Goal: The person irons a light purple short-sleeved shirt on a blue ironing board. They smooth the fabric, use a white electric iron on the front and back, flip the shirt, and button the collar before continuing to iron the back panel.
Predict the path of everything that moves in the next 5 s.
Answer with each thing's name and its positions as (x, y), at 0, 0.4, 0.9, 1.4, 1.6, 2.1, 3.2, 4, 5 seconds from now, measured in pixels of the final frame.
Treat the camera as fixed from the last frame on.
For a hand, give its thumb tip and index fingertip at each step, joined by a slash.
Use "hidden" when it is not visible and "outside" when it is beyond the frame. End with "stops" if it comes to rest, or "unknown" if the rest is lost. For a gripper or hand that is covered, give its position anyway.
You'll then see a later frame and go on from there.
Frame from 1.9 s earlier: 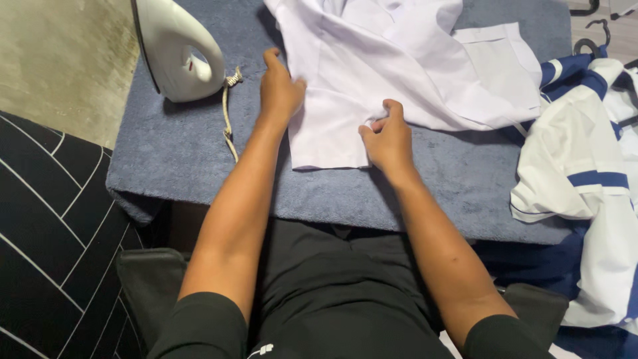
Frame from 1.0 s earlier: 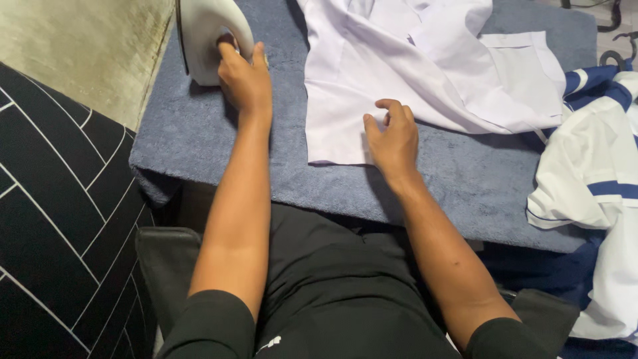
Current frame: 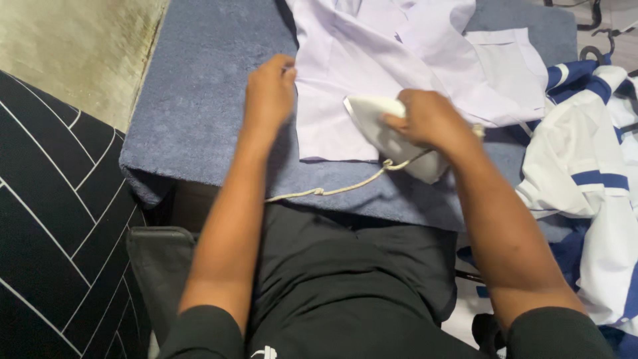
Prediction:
white electric iron: (394, 135) (376, 131) (360, 128) (349, 126) (342, 126) (350, 127) (362, 146) (338, 131) (337, 129)
left hand: (298, 76)/(300, 66) (302, 71)/(304, 62) (300, 72)/(307, 60) (292, 65)/(304, 58) (287, 67)/(303, 56) (294, 72)/(301, 58) (264, 94)/(274, 81) (299, 65)/(295, 62) (296, 68)/(293, 64)
right hand: (379, 123)/(399, 115) (356, 122)/(376, 109) (347, 122)/(364, 106) (331, 111)/(352, 96) (327, 110)/(345, 95) (333, 126)/(351, 110) (341, 137)/(359, 119) (320, 120)/(340, 109) (323, 124)/(335, 106)

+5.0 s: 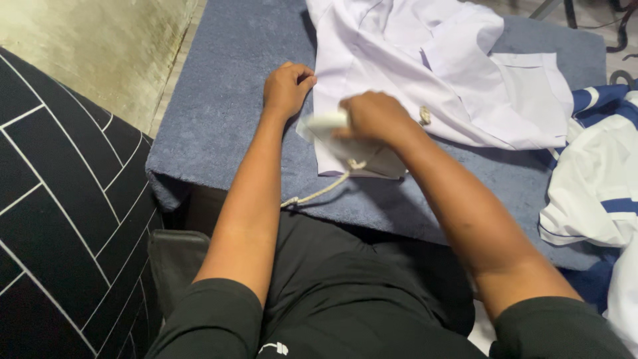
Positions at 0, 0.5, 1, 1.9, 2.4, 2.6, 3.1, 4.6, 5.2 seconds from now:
white electric iron: (352, 140) (355, 131) (396, 141) (355, 129) (354, 126) (357, 141) (362, 151) (379, 157) (371, 143)
left hand: (314, 78)/(311, 75) (314, 77)/(312, 74) (315, 76)/(311, 74) (312, 75)/(310, 72) (313, 76)/(310, 72) (312, 76)/(309, 73) (311, 78)/(309, 74) (309, 77)/(306, 73) (317, 143)/(284, 101)
right hand: (339, 135)/(352, 117) (336, 122)/(355, 108) (374, 135)/(394, 119) (339, 119)/(363, 109) (342, 118)/(365, 109) (341, 134)/(352, 109) (350, 150)/(365, 134) (361, 151)/(381, 137) (357, 137)/(375, 124)

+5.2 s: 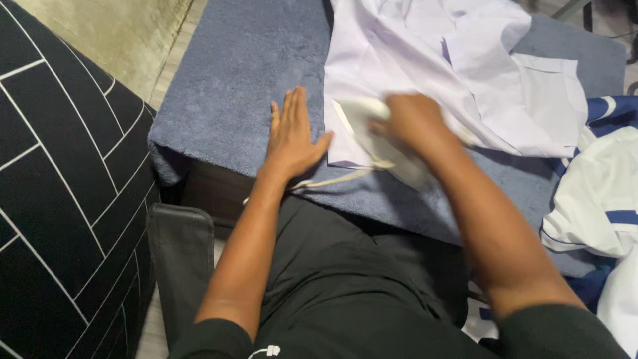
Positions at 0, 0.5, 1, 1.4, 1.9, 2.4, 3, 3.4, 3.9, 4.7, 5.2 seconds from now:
white electric iron: (384, 138) (352, 124) (349, 136) (376, 143) (417, 161) (369, 124) (393, 149) (396, 153) (385, 135) (407, 146) (368, 128)
left hand: (328, 133)/(297, 87) (325, 149)/(295, 83) (287, 127)/(272, 81) (299, 114)/(310, 105) (310, 98)/(314, 97) (312, 70)/(328, 67) (318, 79)/(329, 73) (320, 99)/(328, 68) (329, 143)/(300, 89) (317, 134)/(297, 84) (290, 117)/(269, 83)
right hand: (370, 131)/(390, 118) (338, 120)/(359, 107) (335, 133)/(353, 121) (360, 134)/(385, 126) (398, 151)/(418, 137) (354, 120)/(372, 104) (383, 145)/(400, 135) (380, 152)/(399, 140) (368, 130)/(385, 117) (390, 136)/(411, 127) (354, 130)/(368, 117)

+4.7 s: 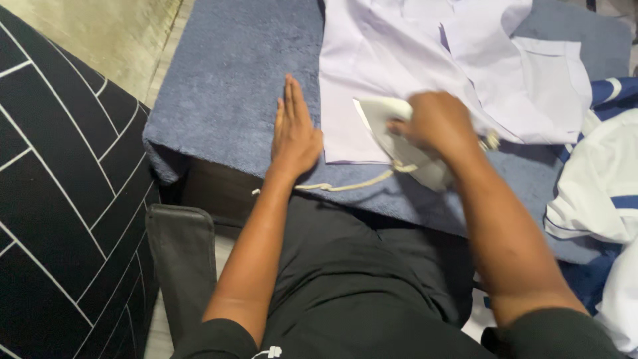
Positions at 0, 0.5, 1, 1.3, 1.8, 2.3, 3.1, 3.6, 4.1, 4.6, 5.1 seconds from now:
white electric iron: (404, 138) (364, 121) (387, 152) (381, 154) (383, 137) (352, 112) (370, 126) (359, 140) (320, 88) (245, 31) (230, 21)
light purple short-sleeved shirt: (439, 66) (439, 66) (439, 66) (439, 66) (439, 66) (439, 66) (439, 66) (439, 66) (439, 66) (439, 66) (425, 58)
left hand: (312, 129)/(288, 78) (283, 112)/(259, 78) (316, 75)/(323, 60) (297, 77)/(321, 67) (298, 70)/(308, 50) (294, 96)/(274, 66) (279, 104)/(262, 85) (274, 102)/(262, 88) (300, 129)/(300, 125) (329, 120)/(321, 105) (328, 88)/(302, 71)
right hand: (386, 128)/(408, 118) (348, 123)/(363, 109) (373, 150)/(386, 135) (370, 159)/(382, 140) (368, 136)/(388, 123) (338, 107)/(359, 94) (358, 123)/(381, 112) (350, 134)/(360, 118) (308, 83)/(330, 75) (255, 60)/(257, 40) (468, 119)/(481, 83)

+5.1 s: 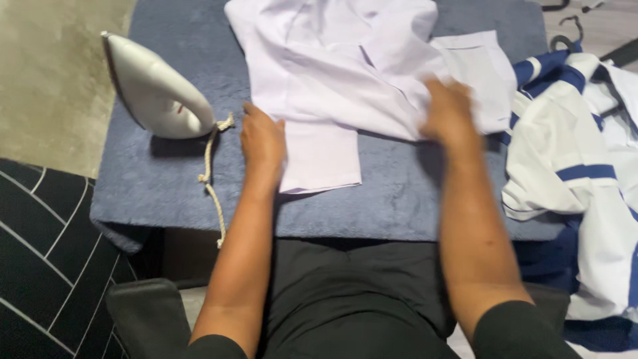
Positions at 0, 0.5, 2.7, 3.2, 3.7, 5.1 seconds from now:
light purple short-sleeved shirt: (359, 80) (339, 76) (360, 15) (344, 77) (338, 93) (337, 87)
left hand: (281, 120)/(254, 110) (205, 74)/(212, 54) outside (246, 111)/(234, 88) (247, 155)/(241, 142) (322, 100)/(326, 82)
right hand: (420, 121)/(423, 86) (517, 99)/(514, 96) (506, 4)/outside (477, 120)/(488, 105) (479, 138)/(495, 119) (396, 87)/(416, 60)

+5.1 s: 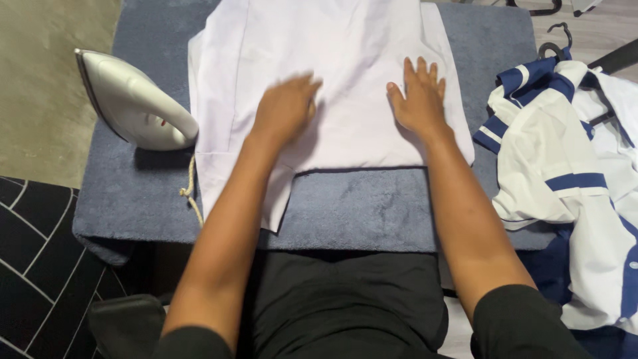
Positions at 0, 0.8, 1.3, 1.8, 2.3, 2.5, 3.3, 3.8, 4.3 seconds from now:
left hand: (311, 103)/(315, 85) (310, 94)/(298, 63) (310, 93)/(298, 63) (311, 94)/(299, 62) (310, 94)/(305, 66) (309, 93)/(306, 70) (319, 181)/(300, 124) (314, 187)/(296, 123) (200, 124)/(174, 128)
right hand: (388, 90)/(408, 61) (409, 83)/(415, 77) (422, 75)/(411, 68) (447, 78)/(439, 69) (453, 60)/(458, 51) (432, 79)/(446, 64) (457, 77)/(465, 88) (478, 75)/(504, 53) (370, 145)/(373, 133)

